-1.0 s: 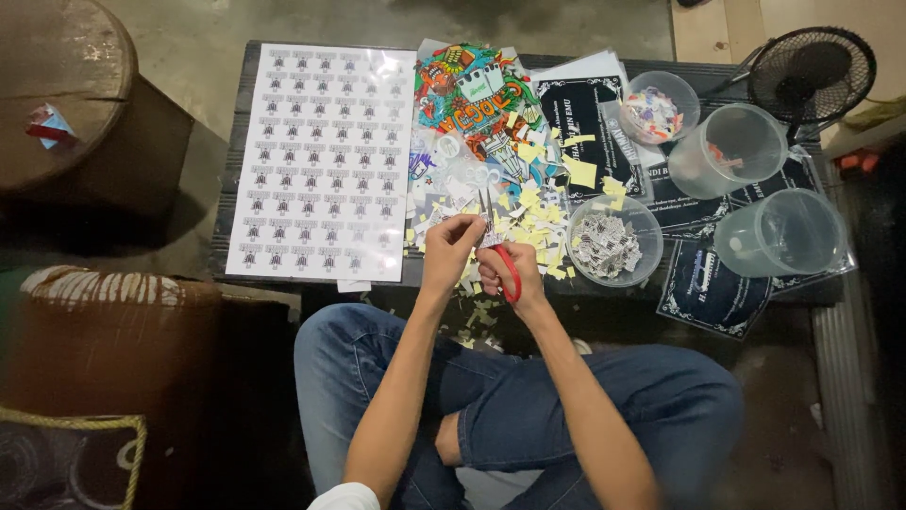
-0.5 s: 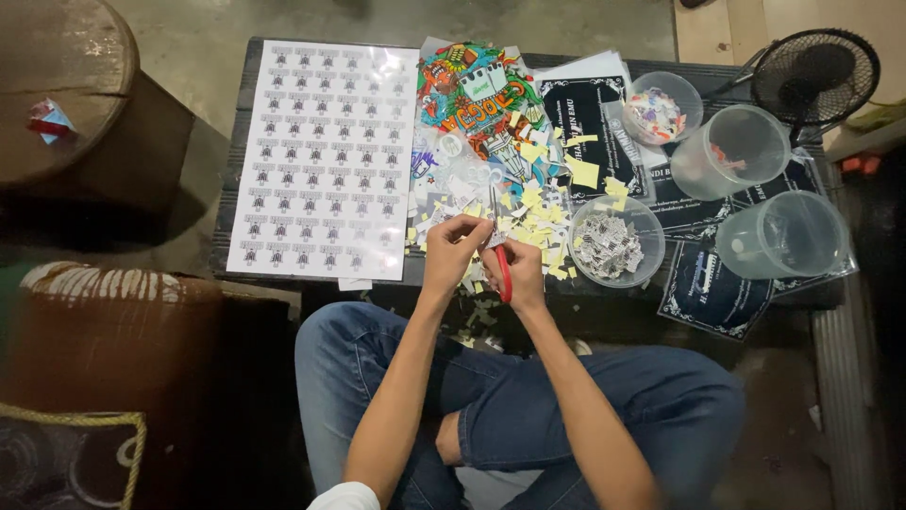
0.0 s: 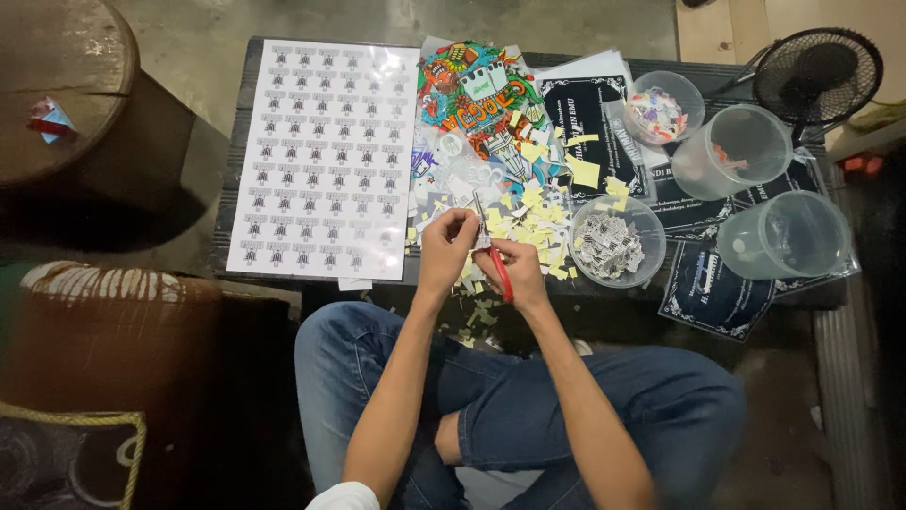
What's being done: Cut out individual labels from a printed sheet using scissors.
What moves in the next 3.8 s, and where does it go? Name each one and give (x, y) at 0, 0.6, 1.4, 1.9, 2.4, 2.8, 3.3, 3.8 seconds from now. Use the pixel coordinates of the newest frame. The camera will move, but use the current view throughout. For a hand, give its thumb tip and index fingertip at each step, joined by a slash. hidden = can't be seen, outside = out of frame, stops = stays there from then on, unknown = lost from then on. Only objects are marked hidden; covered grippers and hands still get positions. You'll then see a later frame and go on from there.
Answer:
red-handled scissors: (493, 252) (495, 252) (538, 230) (494, 246) (494, 248) (494, 248) (507, 246) (570, 238)
small printed paper label: (481, 239) (476, 242) (485, 235) (451, 221) (458, 225) (457, 226) (457, 226) hidden
left hand: (474, 219)/(478, 224) (471, 223)/(474, 226) (505, 235)/(501, 232) (470, 214)/(473, 217) (477, 220)/(478, 222) (481, 221)/(483, 220) (476, 224)/(477, 223) (474, 224)/(476, 222)
right hand: (477, 257)/(477, 256) (480, 256)/(481, 258) (508, 229)/(519, 217) (466, 255)/(477, 243) (469, 255)/(474, 242) (470, 254)/(477, 255) (480, 245)/(485, 254) (554, 228)/(566, 212)

